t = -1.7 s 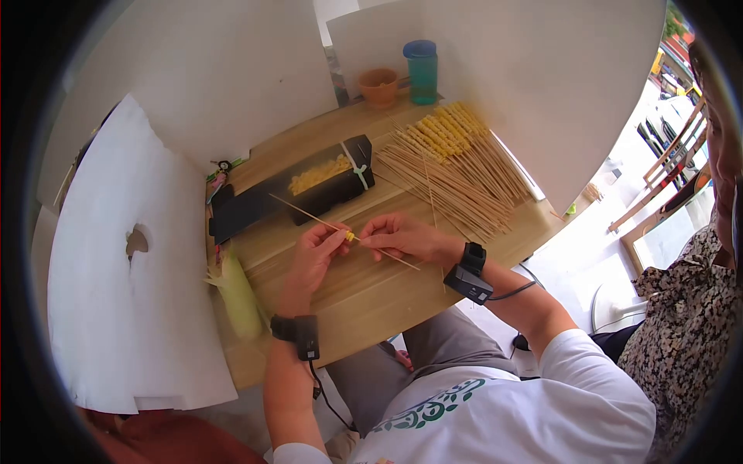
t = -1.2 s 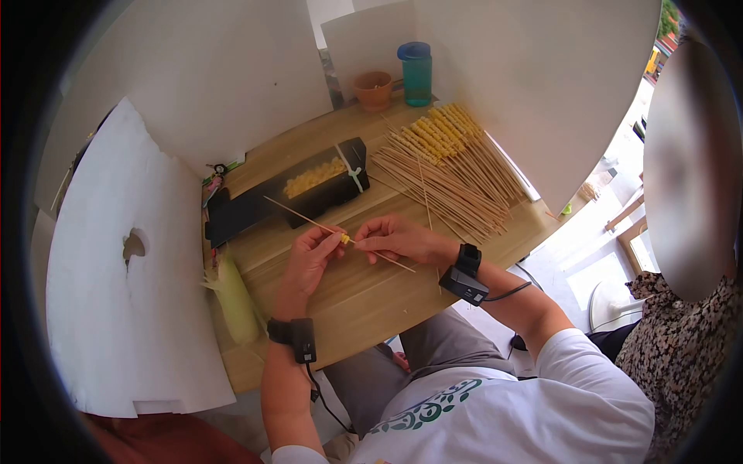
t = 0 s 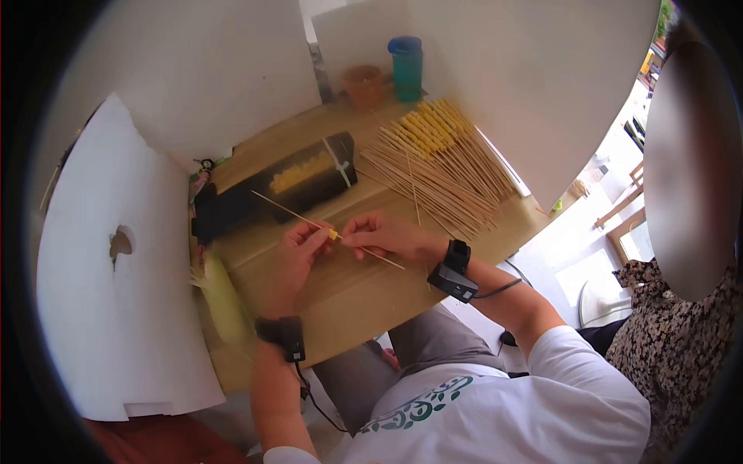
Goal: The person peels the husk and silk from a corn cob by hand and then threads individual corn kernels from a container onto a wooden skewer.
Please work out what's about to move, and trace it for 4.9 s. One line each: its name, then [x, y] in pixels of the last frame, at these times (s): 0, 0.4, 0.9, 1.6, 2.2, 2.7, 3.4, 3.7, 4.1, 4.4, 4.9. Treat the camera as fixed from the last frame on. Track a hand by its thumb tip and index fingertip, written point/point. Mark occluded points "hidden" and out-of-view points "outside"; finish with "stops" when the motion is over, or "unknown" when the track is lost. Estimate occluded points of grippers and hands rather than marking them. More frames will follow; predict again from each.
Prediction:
wooden skewer with corn kernels: [330, 232] [332, 221] [342, 196] [340, 197] [340, 201] [341, 203] [334, 211] [330, 237] [325, 246] stops
yellow corn kernel: hidden hidden hidden hidden hidden hidden [263, 198] [260, 203] [248, 205] [245, 207] [243, 209]
left hand: [325, 231]/[330, 228] [314, 225]/[324, 221] [266, 186]/[263, 178] [284, 185]/[279, 182] [284, 186]/[280, 187] [246, 190]/[244, 191] [259, 202]/[258, 197] [260, 207]/[258, 200] [247, 211]/[245, 201] [246, 210]/[244, 199] [243, 212]/[241, 206]
right hand: [345, 239]/[342, 242] [350, 229]/[346, 232] [358, 206]/[356, 211] [357, 207]/[356, 212] [357, 211]/[356, 215] [356, 212]/[354, 217] [353, 223]/[352, 226] [348, 244]/[347, 246] [347, 257]/[346, 258] [346, 254]/[344, 254] [345, 250]/[343, 252]

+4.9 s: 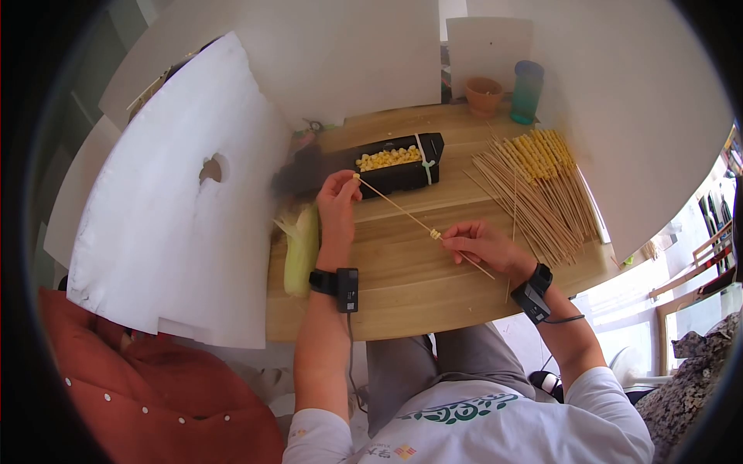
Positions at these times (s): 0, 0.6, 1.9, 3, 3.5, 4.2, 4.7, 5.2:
yellow corn kernel: [355, 176] [358, 177] [359, 176] [362, 178] [366, 179] [381, 182] stops
left hand: [355, 179]/[353, 173] [358, 180]/[356, 174] [359, 182]/[357, 176] [360, 183]/[358, 178] [365, 183]/[363, 179] [381, 185]/[375, 181] [384, 186]/[379, 181] [373, 181]/[379, 178]

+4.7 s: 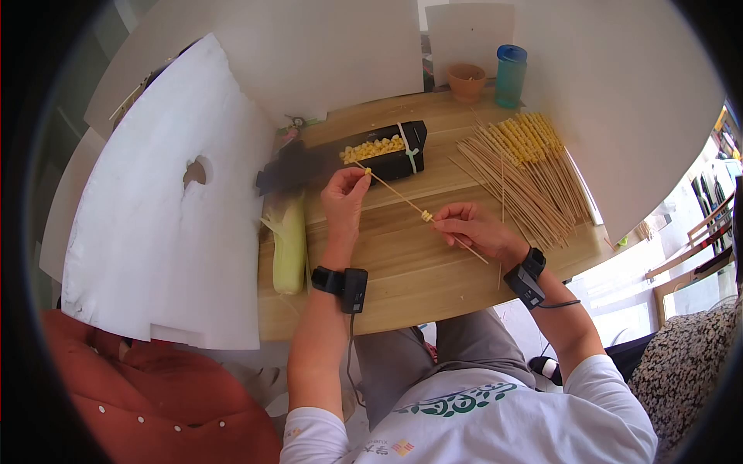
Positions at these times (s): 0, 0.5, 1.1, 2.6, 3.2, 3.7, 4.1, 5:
yellow corn kernel: [368, 171] [365, 171] [363, 174] [424, 205] [424, 202] [422, 206] [425, 213] [427, 206]
left hand: [367, 177]/[363, 172] [357, 172]/[362, 169] [354, 175]/[357, 173] [415, 202]/[415, 198] [414, 205]/[418, 198] [413, 204]/[416, 201] [416, 209]/[418, 203] [418, 202]/[423, 195]

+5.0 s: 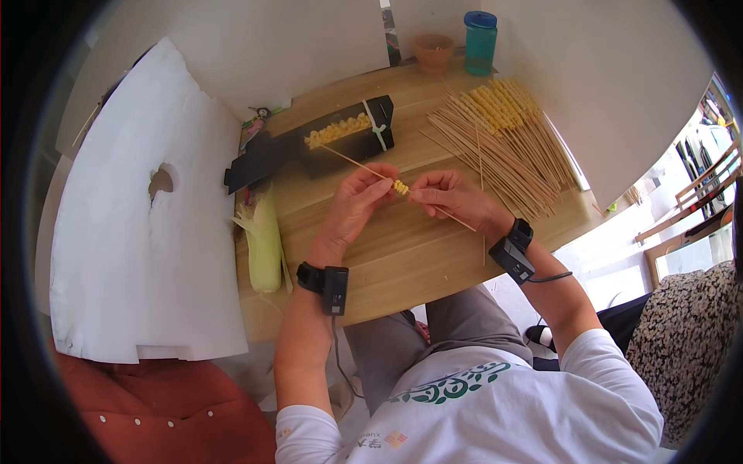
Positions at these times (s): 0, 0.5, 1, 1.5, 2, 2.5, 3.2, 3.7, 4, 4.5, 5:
wooden skewer with corn kernels: [399, 188] [400, 188] [397, 188] [409, 168] [410, 165] [407, 170] [405, 176] [408, 163] [406, 161] [396, 160] [394, 163]
yellow corn kernel: hidden hidden hidden hidden hidden [323, 131] [313, 144] [338, 162] [344, 161] [357, 163] [384, 175]
left hand: [387, 181]/[393, 173] [389, 191]/[392, 176] [386, 187]/[391, 181] [300, 134]/[301, 131] [332, 127]/[324, 127] [317, 133]/[315, 132] [310, 149]/[308, 146] [331, 159]/[333, 157] [335, 163]/[337, 157] [351, 165]/[355, 161] [380, 177]/[379, 171]
right hand: [417, 194]/[413, 200] [416, 194]/[412, 200] [415, 195]/[412, 202] [425, 177]/[419, 187] [426, 176]/[421, 183] [423, 179]/[418, 187] [421, 184]/[419, 193] [424, 175]/[419, 179] [421, 179]/[417, 178] [419, 182]/[412, 182] [418, 184]/[411, 185]

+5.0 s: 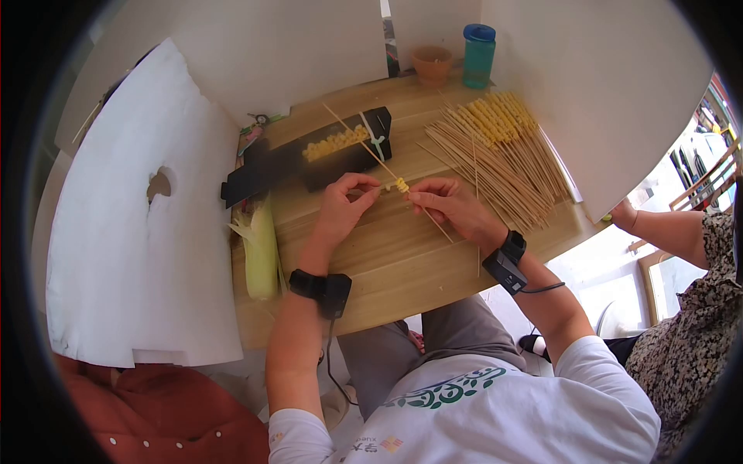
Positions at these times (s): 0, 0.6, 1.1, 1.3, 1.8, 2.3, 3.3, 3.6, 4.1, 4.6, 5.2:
wooden skewer with corn kernels: [392, 175] [388, 181] [394, 173] [401, 165] [411, 161] [410, 163] [388, 206] stops
yellow corn kernel: [382, 187] [391, 188] [396, 193] [341, 156] hidden hidden [308, 158] stops
left hand: [378, 189]/[376, 182] [387, 190]/[394, 184] [383, 192]/[391, 187] [326, 163]/[331, 152] [364, 185]/[367, 178] [376, 185]/[375, 179] [301, 159]/[302, 159] stops
right hand: [415, 197]/[408, 197] [412, 200]/[405, 203] [418, 192]/[408, 200] [422, 186]/[412, 193] [428, 178]/[421, 187] [429, 179]/[422, 187] [408, 217]/[405, 221] stops

